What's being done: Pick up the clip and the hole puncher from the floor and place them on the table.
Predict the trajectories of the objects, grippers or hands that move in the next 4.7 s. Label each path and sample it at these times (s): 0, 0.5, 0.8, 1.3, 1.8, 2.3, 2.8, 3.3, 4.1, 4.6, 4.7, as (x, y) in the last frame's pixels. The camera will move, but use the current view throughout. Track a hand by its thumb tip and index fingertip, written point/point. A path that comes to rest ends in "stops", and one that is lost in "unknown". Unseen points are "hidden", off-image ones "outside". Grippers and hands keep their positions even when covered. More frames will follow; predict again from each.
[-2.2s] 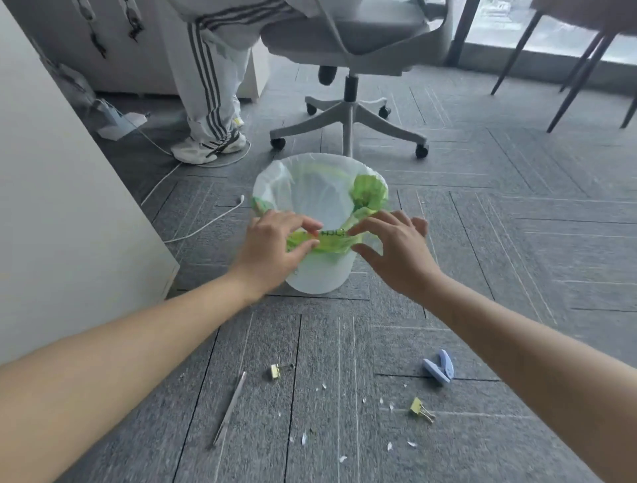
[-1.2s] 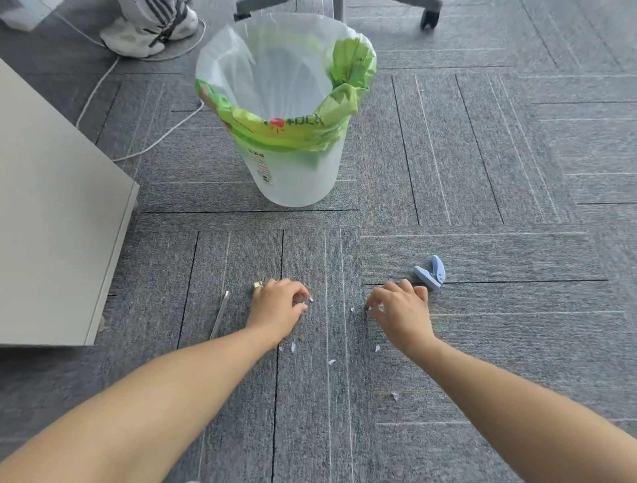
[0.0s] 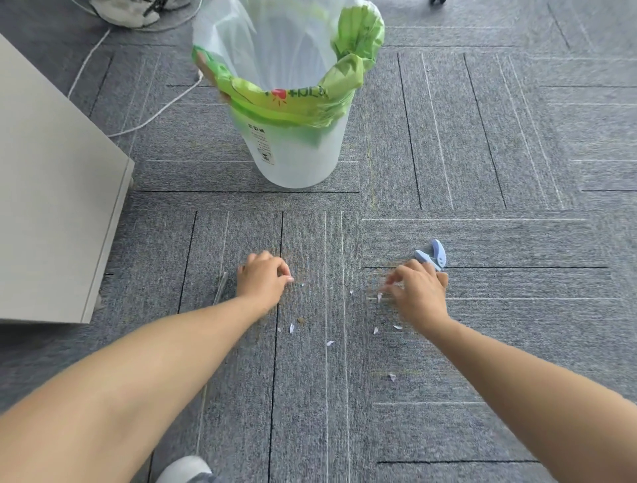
white paper scrap: (375, 330) (375, 330) (375, 330) (375, 330) (375, 330) (375, 330) (375, 330) (375, 330) (388, 328) (397, 328) (398, 327)
left hand: (294, 277)/(290, 277) (310, 283)/(304, 283) (310, 283)/(304, 278) (309, 283)/(305, 284) (336, 286)/(332, 287) (339, 286)/(331, 280) (338, 288)/(332, 289) (335, 330)/(330, 327) (341, 342)/(335, 337) (337, 339)/(330, 338) (331, 336)/(325, 335)
right hand: (382, 284)/(386, 283) (375, 295)/(381, 290) (375, 294)/(380, 288) (348, 289)/(352, 287) (345, 292)/(353, 288) (353, 291)/(360, 292) (380, 334)/(384, 333) (374, 331)/(379, 322) (375, 331)/(376, 328) (397, 330)/(402, 328) (397, 329)/(403, 321)

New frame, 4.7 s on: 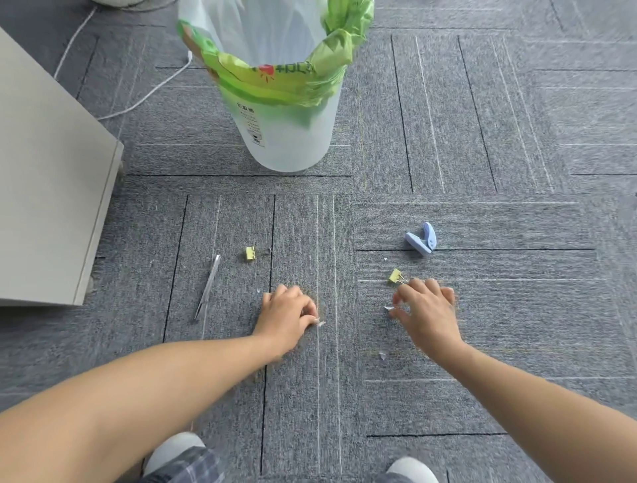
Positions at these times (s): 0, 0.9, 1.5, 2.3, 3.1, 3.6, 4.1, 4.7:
left hand: (323, 316)/(317, 315) (327, 321)/(319, 312) (328, 320)/(324, 319) (306, 180)/(305, 181) (255, 38)/(248, 39) (292, 186)/(292, 171) (288, 282)/(287, 271) (288, 299)/(287, 282)
right hand: (388, 310)/(393, 302) (389, 305)/(389, 303) (384, 316)/(387, 314) (346, 172)/(349, 171) (292, 25)/(296, 28) (376, 202)/(376, 196) (385, 253)/(384, 251) (383, 255)/(387, 254)

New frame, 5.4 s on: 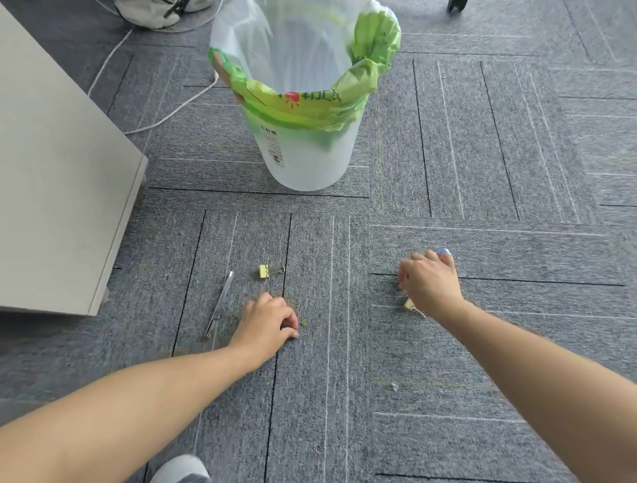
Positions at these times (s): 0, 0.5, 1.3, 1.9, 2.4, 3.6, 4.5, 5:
left hand: (304, 330)/(296, 328) (282, 326)/(277, 323) (288, 332)/(285, 328) (306, 323)/(302, 320) (314, 325)/(308, 322) (306, 266)/(299, 265) (291, 49)/(280, 50) (306, 49)/outside
right hand: (402, 276)/(401, 277) (390, 308)/(390, 308) (393, 391)/(396, 389) (396, 388)/(395, 387) (392, 383)/(393, 382) (356, 277)/(359, 275) (306, 60)/(323, 61) (312, 76)/(309, 35)

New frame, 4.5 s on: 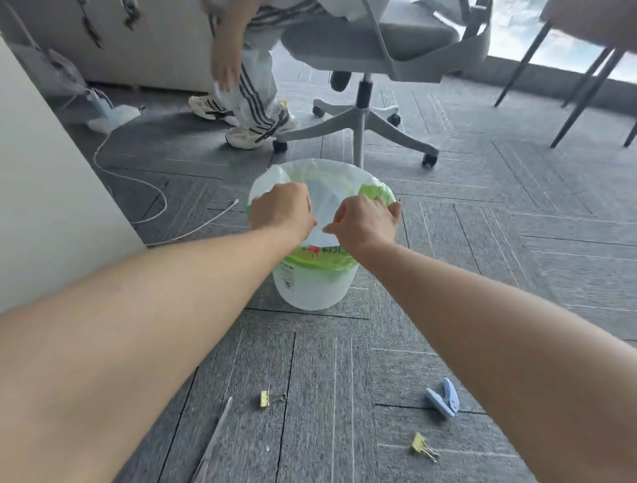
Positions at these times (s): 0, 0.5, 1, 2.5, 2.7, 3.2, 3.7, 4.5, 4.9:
light blue hole puncher: (444, 399) (444, 399) (444, 399) (444, 399) (444, 399) (444, 399) (443, 395) (345, 430) (346, 430)
yellow binder clip: (266, 399) (266, 399) hidden (200, 423) (187, 442) stops
left hand: (313, 213)/(305, 214) (327, 219)/(332, 183) (300, 380)/(310, 355) (205, 420)/(204, 415) (257, 438)/(256, 428) (276, 448)/(273, 440) (273, 439)/(274, 439) (297, 225)/(297, 225) (311, 225)/(302, 223)
right hand: (325, 221)/(337, 222) (331, 238)/(330, 209) (395, 408)/(397, 386) (360, 444)/(376, 424) (344, 437)/(354, 422) (351, 454)/(357, 449) (432, 398)/(448, 379) (335, 445)/(341, 402) (339, 437)/(348, 402)

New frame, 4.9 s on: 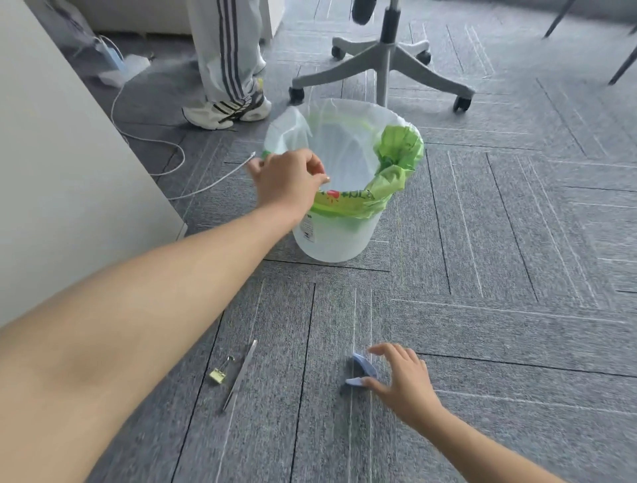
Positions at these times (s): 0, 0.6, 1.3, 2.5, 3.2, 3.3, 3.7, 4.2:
light blue hole puncher: (364, 371) (361, 367) (364, 362) (412, 393) (423, 375) (437, 369) (546, 318) hidden
yellow binder clip: (218, 375) (218, 375) (210, 358) hidden hidden hidden hidden hidden
yellow binder clip: hidden hidden hidden (400, 403) (409, 377) (423, 370) outside hidden
metal tweezers: (240, 374) (240, 374) (240, 374) (272, 390) (311, 389) (319, 390) hidden hidden
left hand: (331, 168)/(321, 167) (231, 315)/(235, 298) (219, 363)/(218, 350) (279, 378)/(277, 382) (316, 381)/(312, 383) (321, 384)/(317, 387) (391, 323)/(370, 330) unknown
right hand: (358, 377)/(367, 346) (345, 375)/(347, 340) (348, 370)/(361, 350) (396, 409)/(405, 380) (408, 383)/(410, 371) (417, 378)/(421, 367) (532, 323)/(526, 292) unknown

